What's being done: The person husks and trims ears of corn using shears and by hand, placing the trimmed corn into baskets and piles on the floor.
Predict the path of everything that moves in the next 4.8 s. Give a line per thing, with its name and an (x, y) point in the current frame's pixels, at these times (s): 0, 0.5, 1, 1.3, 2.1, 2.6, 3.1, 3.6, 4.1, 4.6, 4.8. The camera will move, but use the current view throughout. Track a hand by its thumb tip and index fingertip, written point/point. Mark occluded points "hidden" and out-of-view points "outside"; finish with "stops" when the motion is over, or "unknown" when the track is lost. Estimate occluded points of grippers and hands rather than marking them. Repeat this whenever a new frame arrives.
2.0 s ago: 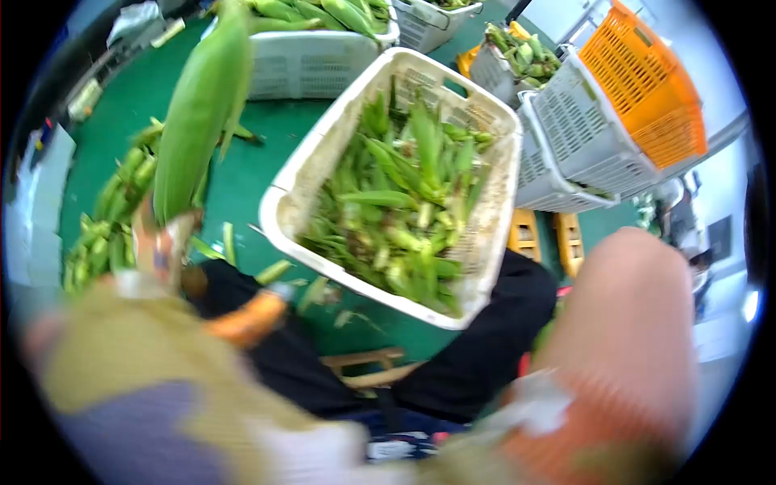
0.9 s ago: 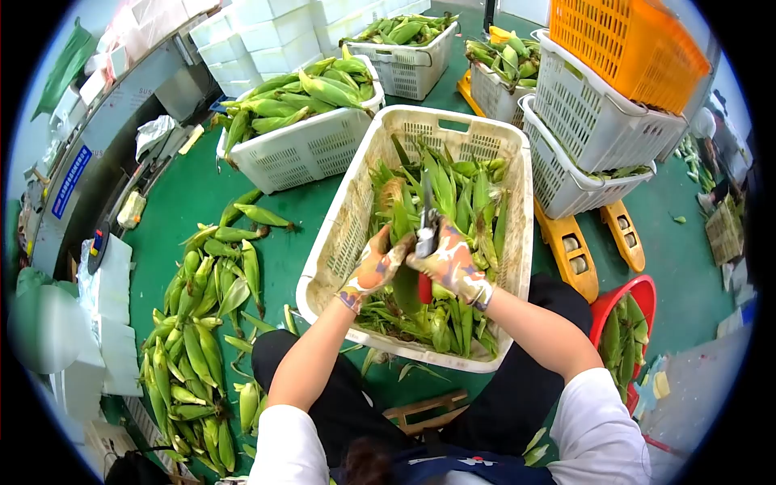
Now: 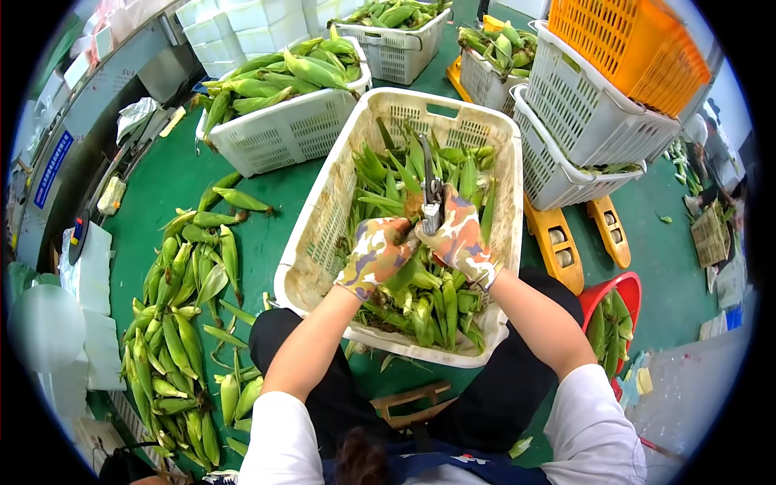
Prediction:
red-handled pruning shears: (430, 206) (456, 211) (443, 217) (428, 221) (467, 234) (469, 227) (462, 234) (470, 252) (439, 234) (416, 238) (448, 223)
ear of corn in green husk: (405, 257) (407, 253) (415, 261) (405, 264) (412, 268) (425, 263) (406, 264) (386, 268) (387, 264) (403, 270) (416, 270)
left hand: (416, 240)/(411, 228) (394, 207)/(387, 208) (406, 223)/(408, 220) (391, 227)/(399, 231) (387, 227)/(393, 230) (417, 247)/(409, 228) (382, 216)/(389, 221) (344, 225)/(360, 218) (367, 245)/(376, 245) (396, 260)/(397, 250) (397, 246)/(395, 250)
right hand: (418, 222)/(428, 196) (431, 220)/(443, 214) (421, 229)/(427, 214) (408, 231)/(411, 222) (445, 239)/(444, 240) (450, 230)/(437, 233) (445, 242)/(433, 239) (455, 271)/(440, 273) (405, 272)/(418, 237) (409, 259)/(417, 227) (435, 237)/(447, 225)

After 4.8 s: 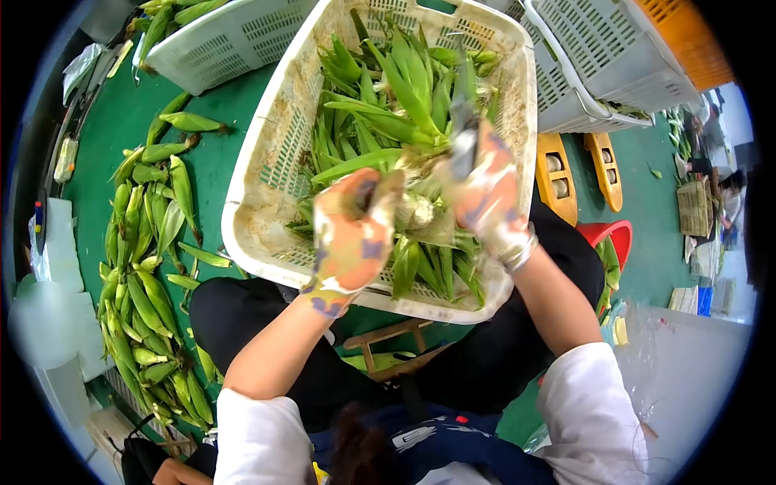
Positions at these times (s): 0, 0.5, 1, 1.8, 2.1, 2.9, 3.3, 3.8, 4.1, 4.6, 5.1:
red-handled pruning shears: (463, 145) (509, 152) (513, 112) outside (472, 137) (447, 174) (446, 189) (388, 192) (396, 170) (401, 168) (397, 154)
ear of corn in green husk: (416, 216) (396, 225) (409, 190) (352, 198) (325, 172) (363, 190) (304, 157) (286, 112) (298, 106) (290, 118) (302, 144)
left hand: (388, 182)/(384, 186) (331, 174)/(364, 163) (311, 199)/(327, 116) (326, 112)/(328, 92) (303, 74)/(311, 61) (382, 166)/(378, 129) (229, 96)/(241, 83) (170, 121)/(200, 106) (179, 134)/(201, 124) (172, 125)/(186, 118) (204, 99)/(222, 107)
right hand: (443, 166)/(460, 149) (486, 180)/(458, 187) (498, 133)/(467, 125) outside (457, 184)/(481, 106) (452, 206)/(456, 182) (438, 226)/(447, 201) (372, 220)/(386, 192) (375, 190)/(395, 169) (407, 200)/(417, 187) (404, 176)/(423, 146)

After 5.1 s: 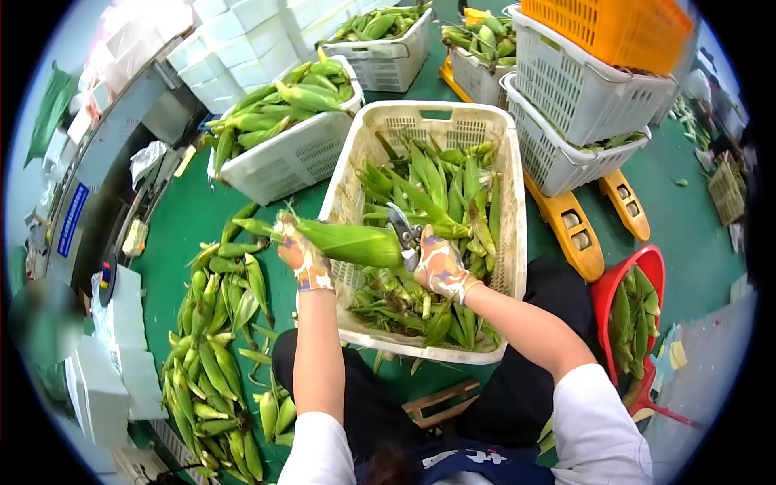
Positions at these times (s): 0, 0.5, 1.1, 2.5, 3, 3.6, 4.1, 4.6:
red-handled pruning shears: (407, 242) (469, 189) (444, 234) (367, 251) (457, 141) (452, 175) (494, 172) (470, 170)
ear of corn in green husk: (348, 242) (382, 228) (231, 423) hidden hidden hidden hidden hidden
ear of corn in green husk: hidden hidden hidden (227, 321) (375, 221) (455, 245) (427, 214) (434, 209)
left hand: (285, 215)/(296, 220) (329, 254)/(336, 242) (186, 426)/(194, 430) (237, 355)/(233, 333) (357, 268)/(362, 216) (423, 215)/(419, 196) (395, 194)/(384, 183) (415, 207)/(400, 197)
right hand: (413, 256)/(424, 235) (437, 196)/(449, 185) (458, 245)/(460, 234) (369, 282)/(370, 264) (416, 173)/(422, 157) (447, 203)/(458, 184) (461, 183)/(464, 173) (452, 183)/(467, 167)

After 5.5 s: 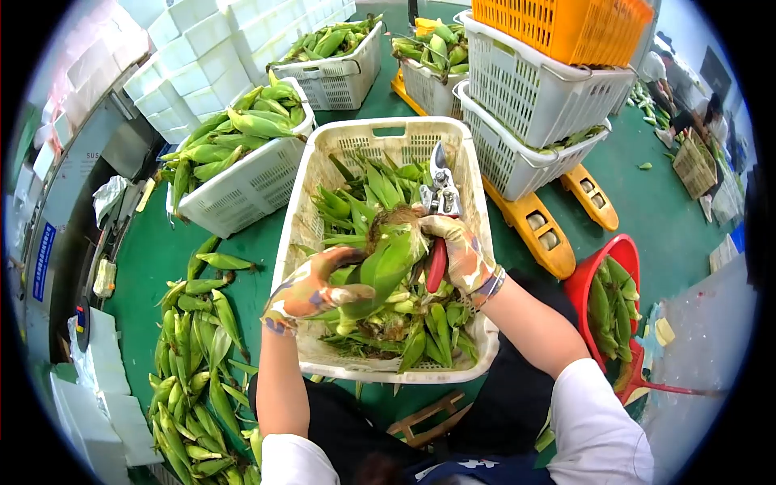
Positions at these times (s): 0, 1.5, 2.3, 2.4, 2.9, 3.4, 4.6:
red-handled pruning shears: (441, 204) (422, 249) (362, 288) (360, 298) (360, 292) (367, 282) (380, 273)
ear of corn in green husk: (378, 273) (325, 330) (283, 241) (284, 245) (288, 253) (300, 250) (291, 285)
left hand: (358, 292)/(357, 251) (334, 290)/(325, 260) (206, 253)/(223, 238) (204, 257)/(220, 242) (218, 265)/(222, 258) (222, 265)/(228, 256) (211, 281)/(232, 273)
right hand: (422, 221)/(412, 211) (422, 274)/(430, 264) (352, 317)/(363, 296) (349, 323)/(366, 296) (351, 314)/(364, 296) (369, 298)/(383, 295) (361, 295)/(362, 264)

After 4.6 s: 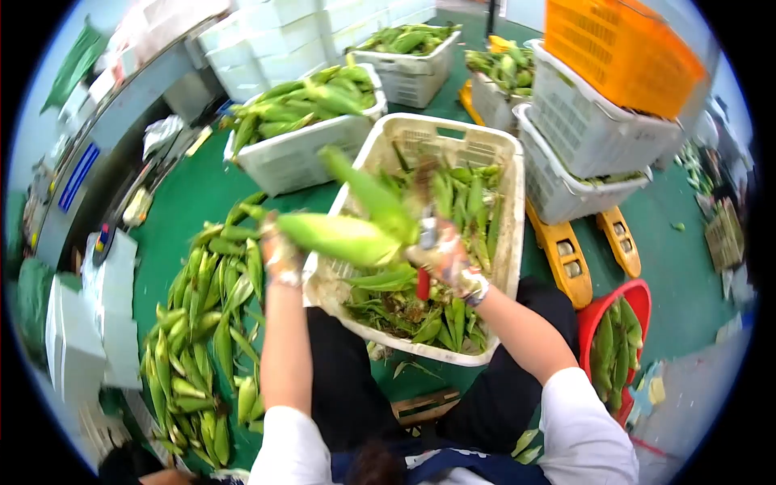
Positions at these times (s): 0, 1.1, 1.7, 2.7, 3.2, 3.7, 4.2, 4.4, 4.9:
red-handled pruning shears: (427, 236) (465, 300) (400, 235) (470, 217) (479, 179) (435, 201) (454, 208) stops
ear of corn in green husk: (339, 238) (238, 457) (247, 448) stops
ear of corn in green husk: (223, 352) (223, 352) (222, 345) (441, 192) (419, 195) (405, 276) (406, 243) (402, 243) (419, 251)
left hand: (269, 214)/(290, 212) (223, 436)/(224, 439) (232, 368)/(222, 370) (412, 191)/(408, 148) (429, 239)/(420, 200) (383, 272)/(377, 267) (369, 225)/(368, 220) (368, 229)/(362, 220) (397, 237)/(395, 231)
right hand: (408, 250)/(413, 226) (474, 291)/(470, 279) (407, 254)/(409, 233) (438, 232)/(458, 199) (459, 202)/(470, 182) (427, 227)/(432, 204) (435, 226)/(434, 205) (441, 225)/(437, 205) (435, 221)/(445, 210)

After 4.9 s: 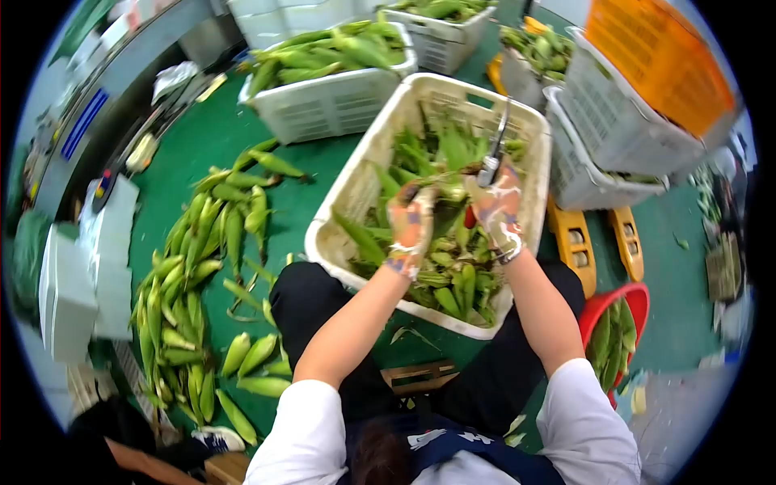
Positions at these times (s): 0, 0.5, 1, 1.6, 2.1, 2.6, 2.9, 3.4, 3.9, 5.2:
red-handled pruning shears: (490, 166) (496, 187) (472, 200) (507, 199) (521, 208) (529, 201) (518, 194) (514, 187) (508, 135) (459, 233)
ear of corn in green husk: (446, 209) (452, 217) (443, 235) (441, 209) (446, 212) (440, 206) (430, 220) (452, 199) (453, 143) (393, 248)
left hand: (428, 189)/(425, 183) (432, 198)/(426, 191) (439, 222)/(436, 195) (406, 182)/(399, 179) (391, 185)/(392, 181) (392, 186)/(394, 180) (415, 191)/(418, 167) (453, 234)/(437, 188) (441, 179)/(440, 134) (406, 182)/(414, 179)
right hand: (469, 178)/(480, 168) (475, 201)/(484, 187) (451, 212)/(469, 185) (479, 202)/(489, 194) (499, 208)/(499, 201) (512, 206)/(500, 201) (490, 208)/(486, 202) (486, 194)/(470, 188) (490, 149)/(488, 136) (452, 254)/(462, 219)

